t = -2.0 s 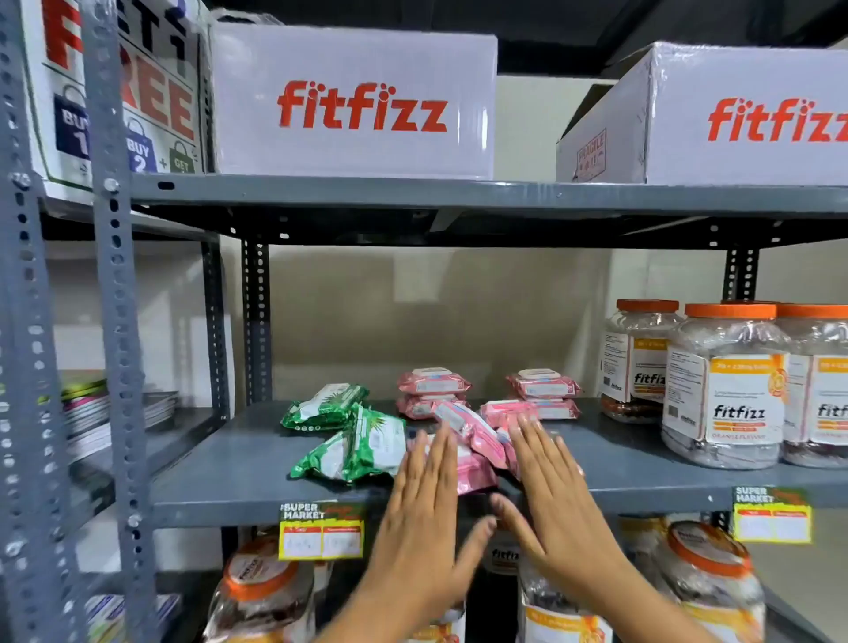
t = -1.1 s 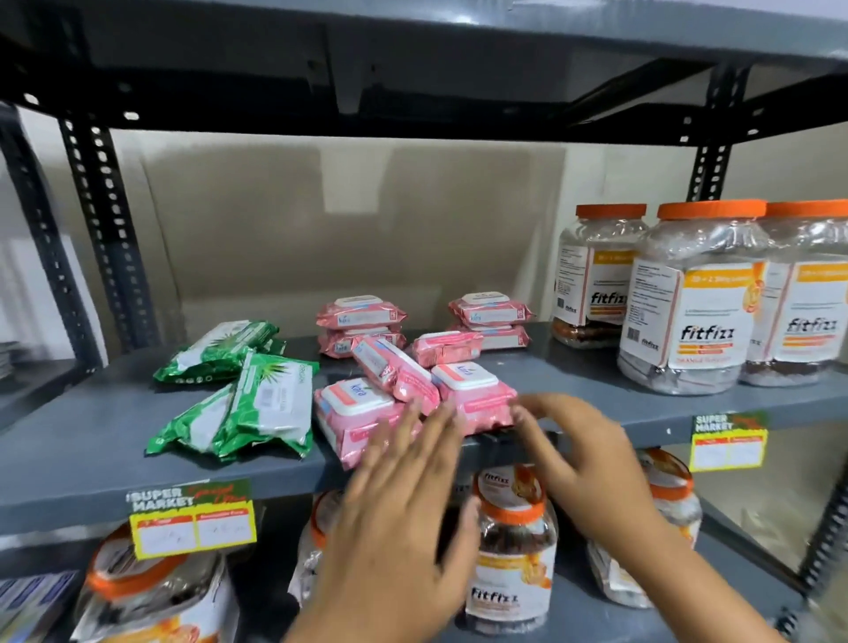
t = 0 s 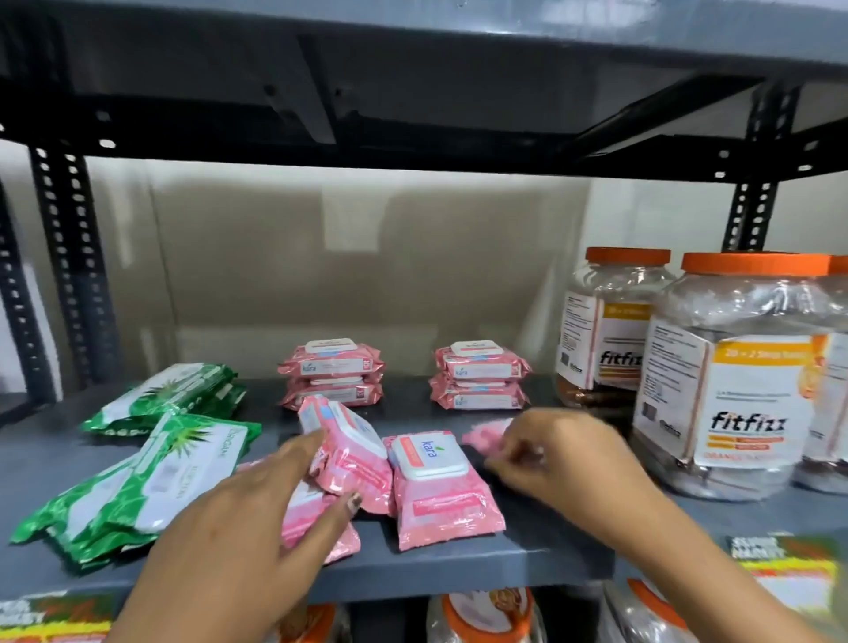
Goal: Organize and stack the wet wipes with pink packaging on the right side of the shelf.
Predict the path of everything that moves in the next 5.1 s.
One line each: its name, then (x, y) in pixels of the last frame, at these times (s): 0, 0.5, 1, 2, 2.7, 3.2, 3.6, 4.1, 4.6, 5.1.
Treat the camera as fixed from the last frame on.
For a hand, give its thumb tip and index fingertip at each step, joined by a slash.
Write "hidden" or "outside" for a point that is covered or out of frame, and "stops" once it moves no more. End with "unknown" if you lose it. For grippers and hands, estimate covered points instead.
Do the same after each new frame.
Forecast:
pink wet wipes pack: (496, 437) (532, 455) (537, 458) (522, 458) (532, 477) stops
pink wet wipes pack: (439, 485) (439, 485) (440, 495) (433, 489) (525, 362) (530, 421) (530, 431) (522, 423) (525, 423) (530, 423)
pink wet wipes pack: (310, 520) (310, 520) (310, 520) (310, 520) (310, 520) (310, 520) (310, 520) (310, 520) (310, 520) (286, 515)
left hand: (364, 491)/(340, 393) (392, 488)/(386, 407) (458, 497)/(462, 445) (442, 496)/(407, 458) (478, 384)/(539, 298) (479, 390)/(485, 389) (465, 408)/(483, 415) (486, 389)/(478, 406) (473, 395)/(457, 401) (300, 605)/(293, 467)
right hand: (490, 460)/(512, 461) (569, 464)/(542, 399) (486, 435)/(530, 406) (483, 455)/(511, 419) (537, 341)/(520, 341) (556, 402)/(599, 425) (559, 398)/(542, 398) (549, 446)/(547, 397) (563, 427)/(533, 411) (335, 428)/(355, 440)

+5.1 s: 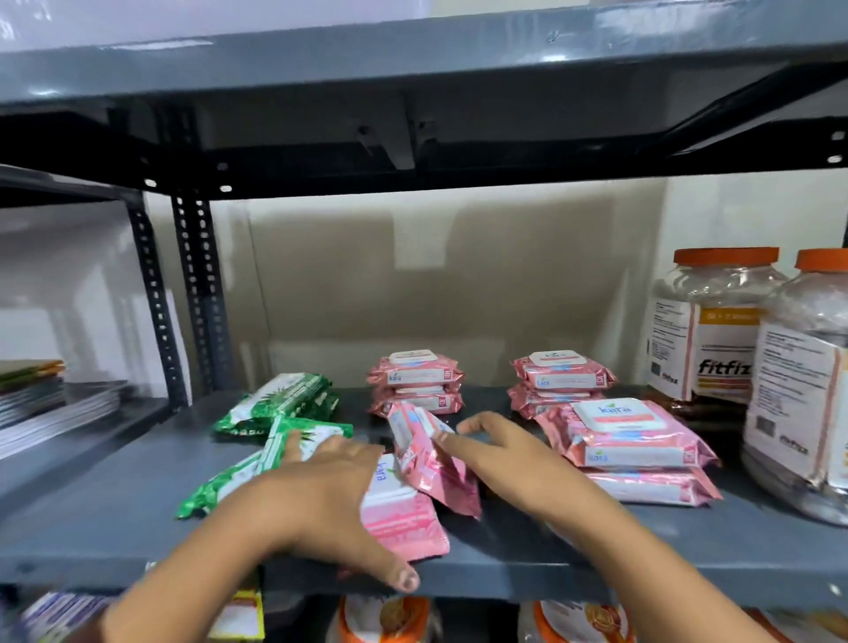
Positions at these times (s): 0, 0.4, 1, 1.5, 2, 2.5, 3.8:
pink wet wipes pack: (432, 457) (450, 462) (406, 472) (423, 467) (415, 476) (427, 463) (417, 475)
pink wet wipes pack: (395, 510) (335, 459) (130, 496) (124, 501) (124, 501) (124, 501) (189, 397)
left hand: (415, 593)/(393, 469) (379, 503)/(373, 423) (165, 545)/(184, 447) (416, 495)/(395, 482) (378, 449)/(406, 440) (414, 486)/(394, 471) (204, 415)/(151, 383)
right hand: (435, 433)/(450, 445) (432, 418)/(458, 410) (429, 477)/(429, 428) (472, 442)/(438, 418) (481, 472)/(448, 443) (477, 455)/(445, 431) (458, 455)/(455, 419)

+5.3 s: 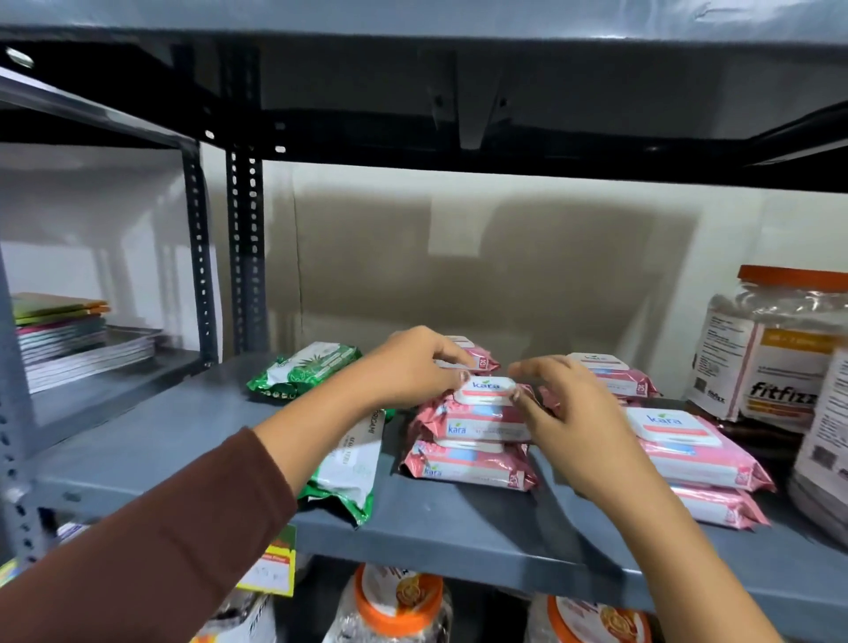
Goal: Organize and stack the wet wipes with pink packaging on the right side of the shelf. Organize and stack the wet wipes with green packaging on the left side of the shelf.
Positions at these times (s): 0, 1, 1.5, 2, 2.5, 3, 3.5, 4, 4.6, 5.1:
green wet wipes pack: (347, 464) (376, 439) (617, 531) (546, 510) (484, 492) (484, 492) (484, 492) (484, 492) (484, 492) (556, 517)
green wet wipes pack: (268, 453) (268, 453) (268, 453) (344, 425) (232, 438) (209, 432) (178, 445) (248, 439) (236, 448) (236, 448)
left hand: (467, 376)/(480, 363) (384, 465)/(330, 397) (576, 567)/(617, 503) (427, 456)/(409, 435) (229, 470)/(262, 409) (199, 439)/(206, 456) (208, 471)/(205, 434) (241, 461)/(261, 403) (354, 446)/(360, 394) (481, 479)/(524, 477)
right hand: (516, 391)/(509, 372) (555, 453)/(546, 411) outside/(654, 602) unknown

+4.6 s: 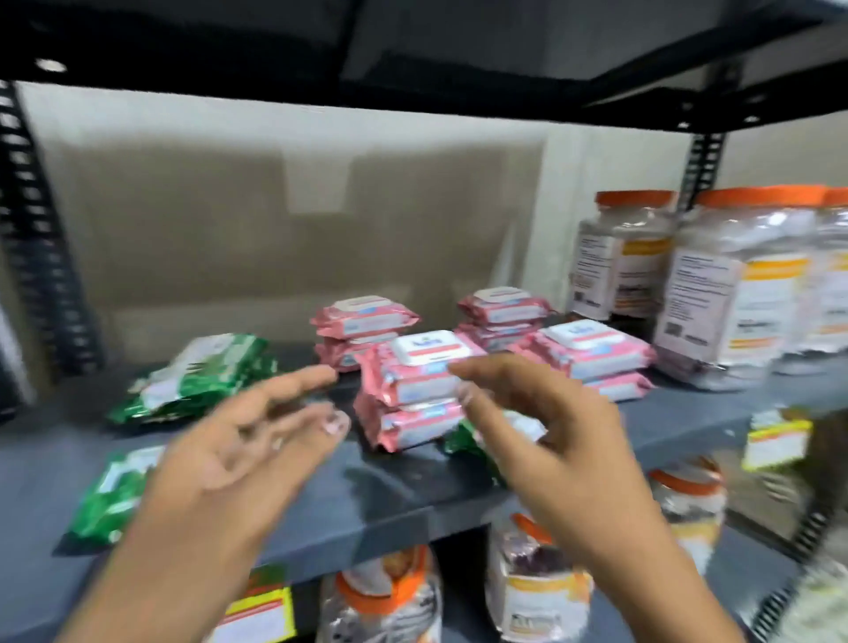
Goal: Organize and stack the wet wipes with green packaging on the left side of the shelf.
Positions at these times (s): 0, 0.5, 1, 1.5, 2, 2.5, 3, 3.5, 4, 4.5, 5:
green wet wipes pack: (497, 435) (556, 439) (344, 402) (198, 445) (185, 466) (209, 442) (219, 438) (219, 438) (219, 438) (219, 438) (198, 438)
green wet wipes pack: (119, 493) (119, 493) (119, 493) (119, 493) (119, 493) (119, 493) (119, 493) (119, 493) (119, 493) (159, 506) (187, 500)
green wet wipes pack: (192, 374) (192, 374) (192, 374) (192, 374) (192, 374) (192, 374) (208, 366) (211, 360) stops
left hand: (381, 443)/(352, 381) (520, 429)/(538, 413) outside/(237, 411) (20, 387)/(94, 389) (78, 433)/(112, 520) (138, 479)/(139, 412) (155, 382)/(140, 362) (143, 365)/(132, 360) (180, 343)/(152, 379) (146, 393)/(145, 378) (119, 437)/(130, 406)
right hand: (461, 395)/(449, 379) (643, 376)/(587, 390) (450, 360)/(406, 384) (262, 377)/(223, 414) (202, 399)/(229, 425) (248, 456)/(226, 420) (219, 318)/(214, 326) (222, 349)/(223, 336) (209, 347)/(224, 345) (285, 355)/(242, 375) (202, 446)/(224, 398)

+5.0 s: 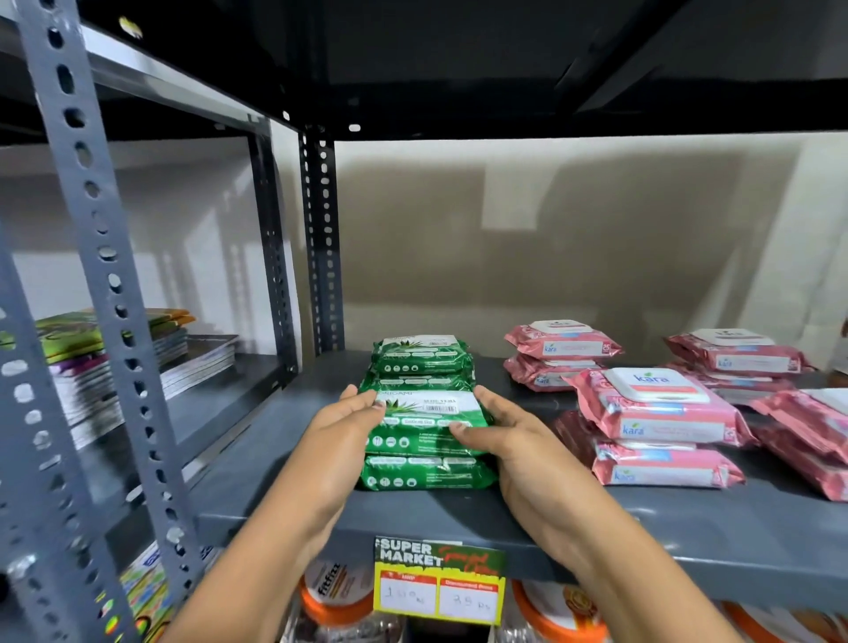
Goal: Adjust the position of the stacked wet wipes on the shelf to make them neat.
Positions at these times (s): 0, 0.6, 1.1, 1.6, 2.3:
pink wet wipes pack: (808, 459) (808, 459) (808, 459) (808, 459) outside
pink wet wipes pack: (811, 419) (811, 419) (811, 419) (811, 419) outside
pink wet wipes pack: (656, 463) (656, 463) (643, 469) (636, 470) (621, 468)
pink wet wipes pack: (659, 406) (659, 406) (638, 408) (632, 409) (617, 406)
green wet wipes pack: (424, 471) (405, 470) stops
left hand: (381, 407)/(383, 385) (587, 365)/(587, 338) (598, 377)/(632, 386) (598, 348)/(565, 358) outside
right hand: (443, 430)/(449, 393) (790, 369)/(772, 341) (681, 409)/(659, 386) (687, 399)/(667, 376) outside

